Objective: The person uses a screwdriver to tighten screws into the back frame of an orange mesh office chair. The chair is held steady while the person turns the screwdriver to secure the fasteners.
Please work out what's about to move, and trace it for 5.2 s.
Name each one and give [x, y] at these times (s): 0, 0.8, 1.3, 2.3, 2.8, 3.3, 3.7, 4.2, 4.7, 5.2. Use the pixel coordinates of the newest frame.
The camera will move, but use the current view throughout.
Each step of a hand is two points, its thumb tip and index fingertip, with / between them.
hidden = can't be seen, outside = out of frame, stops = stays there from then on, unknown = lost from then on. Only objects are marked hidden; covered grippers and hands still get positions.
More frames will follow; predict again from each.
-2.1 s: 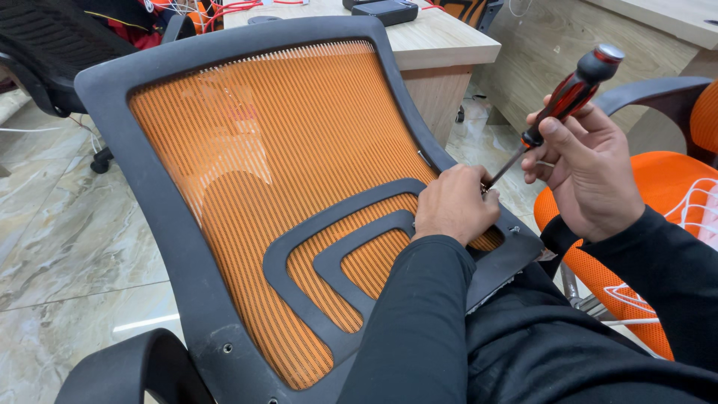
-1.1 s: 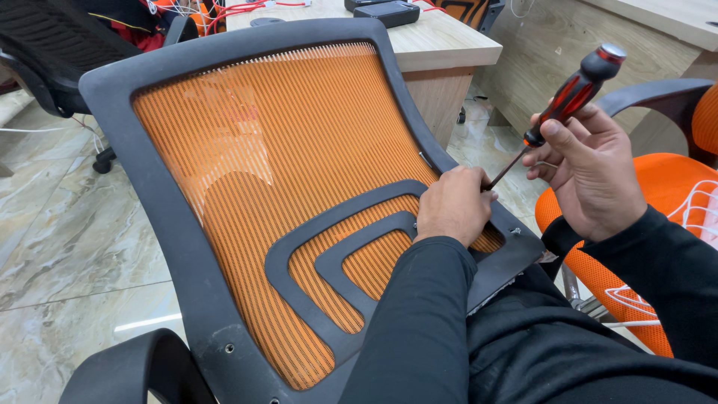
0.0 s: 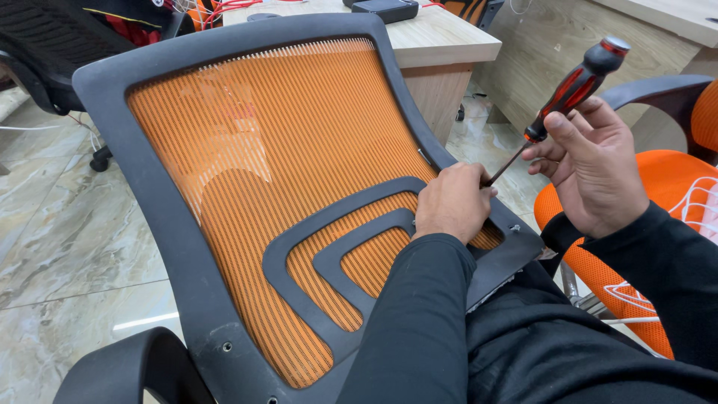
red and black screwdriver: [561, 103] [559, 95] [555, 94] [558, 99] [553, 103] [556, 97] [555, 91] [554, 91] [543, 89] [556, 98]
right hand: [552, 116]/[560, 114] [565, 116]/[566, 92] [560, 113]/[553, 98] [553, 117]/[550, 113] [549, 125]/[550, 110] [559, 116]/[556, 99] [562, 110]/[554, 96] [554, 108]/[550, 101] [546, 110]/[546, 103] [549, 121]/[543, 108]

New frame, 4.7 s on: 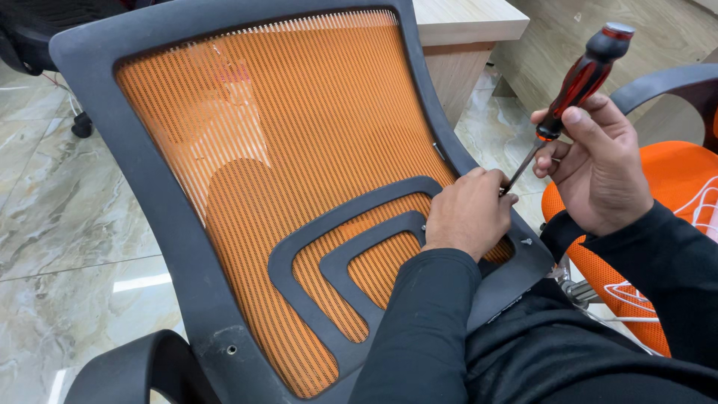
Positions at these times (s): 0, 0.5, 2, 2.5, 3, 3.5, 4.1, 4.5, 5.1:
red and black screwdriver: [572, 93] [586, 104] [577, 104] [574, 100] [575, 102] [579, 106] [583, 107] [574, 102] [580, 108]
right hand: [573, 116]/[574, 107] [575, 128]/[570, 113] [578, 120]/[575, 117] [588, 114]/[578, 110] [580, 113]/[573, 105] [567, 128]/[572, 115] [572, 126]/[576, 115] [586, 117]/[577, 106] [583, 124]/[585, 113]

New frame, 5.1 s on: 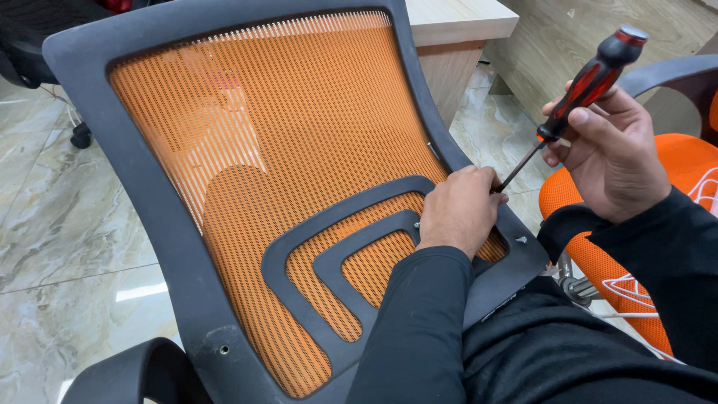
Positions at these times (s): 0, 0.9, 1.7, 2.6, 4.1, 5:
red and black screwdriver: [573, 99] [581, 97] [587, 97] [589, 98] [579, 103] [594, 94]
right hand: [576, 115]/[578, 104] [586, 115]/[575, 87] [578, 120]/[577, 91] [583, 118]/[578, 89] [580, 118]/[574, 103] [592, 111]/[588, 87]

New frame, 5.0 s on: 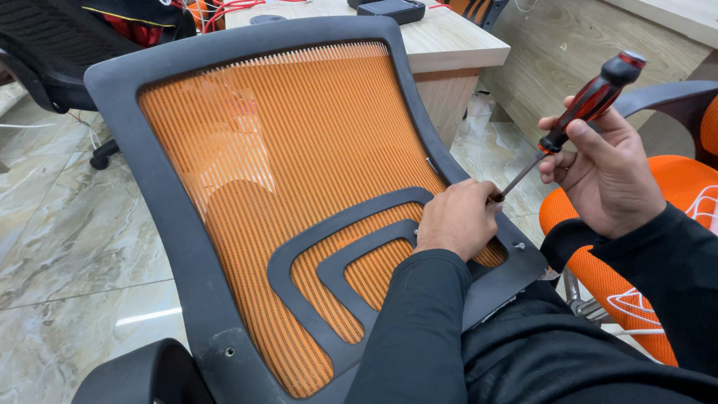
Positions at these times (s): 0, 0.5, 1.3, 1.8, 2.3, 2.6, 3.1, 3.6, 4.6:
right hand: [577, 128]/[573, 107] [566, 131]/[575, 116] [565, 136]/[566, 117] [573, 130]/[570, 107] [570, 135]/[571, 112] [564, 134]/[570, 119] [564, 135]/[569, 122] [573, 129]/[568, 106] [560, 142]/[566, 130]

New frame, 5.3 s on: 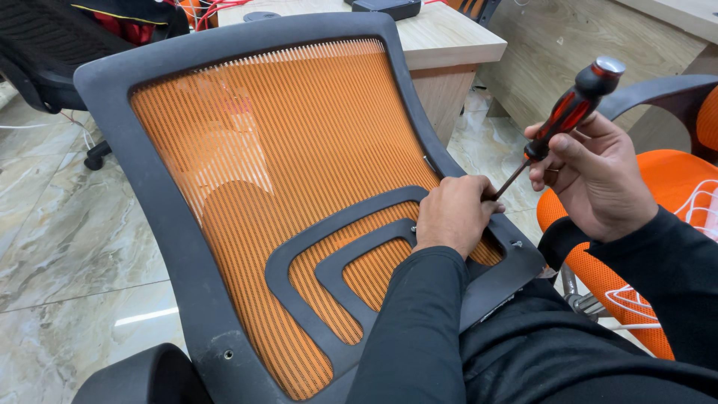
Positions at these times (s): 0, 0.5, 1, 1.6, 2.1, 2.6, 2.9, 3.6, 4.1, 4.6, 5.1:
red and black screwdriver: [560, 119] [566, 115] [570, 112] [570, 107] [575, 108] [528, 158] [515, 177] [526, 145] [516, 156] [517, 160] [505, 173]
small metal screw: hidden hidden hidden [491, 203] [483, 162] hidden hidden hidden hidden hidden hidden
left hand: [503, 205]/[492, 201] [501, 202]/[495, 199] [497, 208]/[495, 199] [498, 210]/[493, 199] [492, 168]/[486, 158] [473, 204]/[476, 191] [465, 206]/[465, 196] [456, 184]/[460, 173] [455, 184]/[459, 178] [463, 194]/[468, 174] [413, 160]/[414, 138]
right hand: [558, 140]/[554, 124] [556, 136]/[554, 119] [559, 132]/[561, 126] [572, 124]/[576, 103] [581, 115]/[583, 106] [536, 143]/[523, 152] [521, 161]/[511, 173] [542, 127]/[515, 140] [528, 145]/[511, 153] [526, 143]/[508, 155] [512, 152]/[494, 172]

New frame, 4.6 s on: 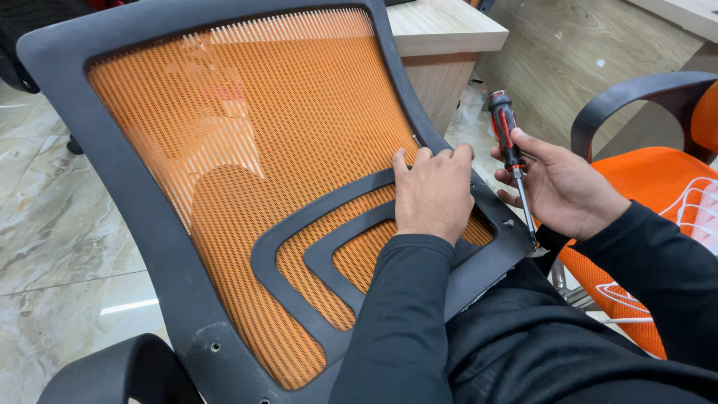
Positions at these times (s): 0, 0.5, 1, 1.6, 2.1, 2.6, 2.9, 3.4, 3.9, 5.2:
red and black screwdriver: [510, 149] [498, 162] [497, 159] [539, 119] [558, 115] [536, 137] [509, 153] [520, 124] [555, 112] [565, 127]
orange mesh chair backrest: [279, 184] [280, 183] [280, 183] [280, 183] [279, 183] [279, 182] [277, 183] [265, 176] [281, 180] [282, 183]
left hand: [455, 183]/[461, 163] [405, 147]/[406, 123] [429, 172]/[426, 168] [469, 174]/[471, 166] [497, 192]/[501, 185] [468, 171]/[456, 176] [475, 184]/[459, 183] [477, 177]/[460, 175] [471, 178]/[456, 168] [485, 215]/[470, 213]
right hand: [520, 131]/[502, 143] [506, 140]/[487, 161] [504, 139]/[486, 161] [547, 112]/[540, 106] [541, 119]/[539, 102] [519, 151]/[502, 146] [492, 165]/[473, 163] [504, 134]/[487, 132] [535, 112]/[512, 114] [560, 106]/[531, 122]

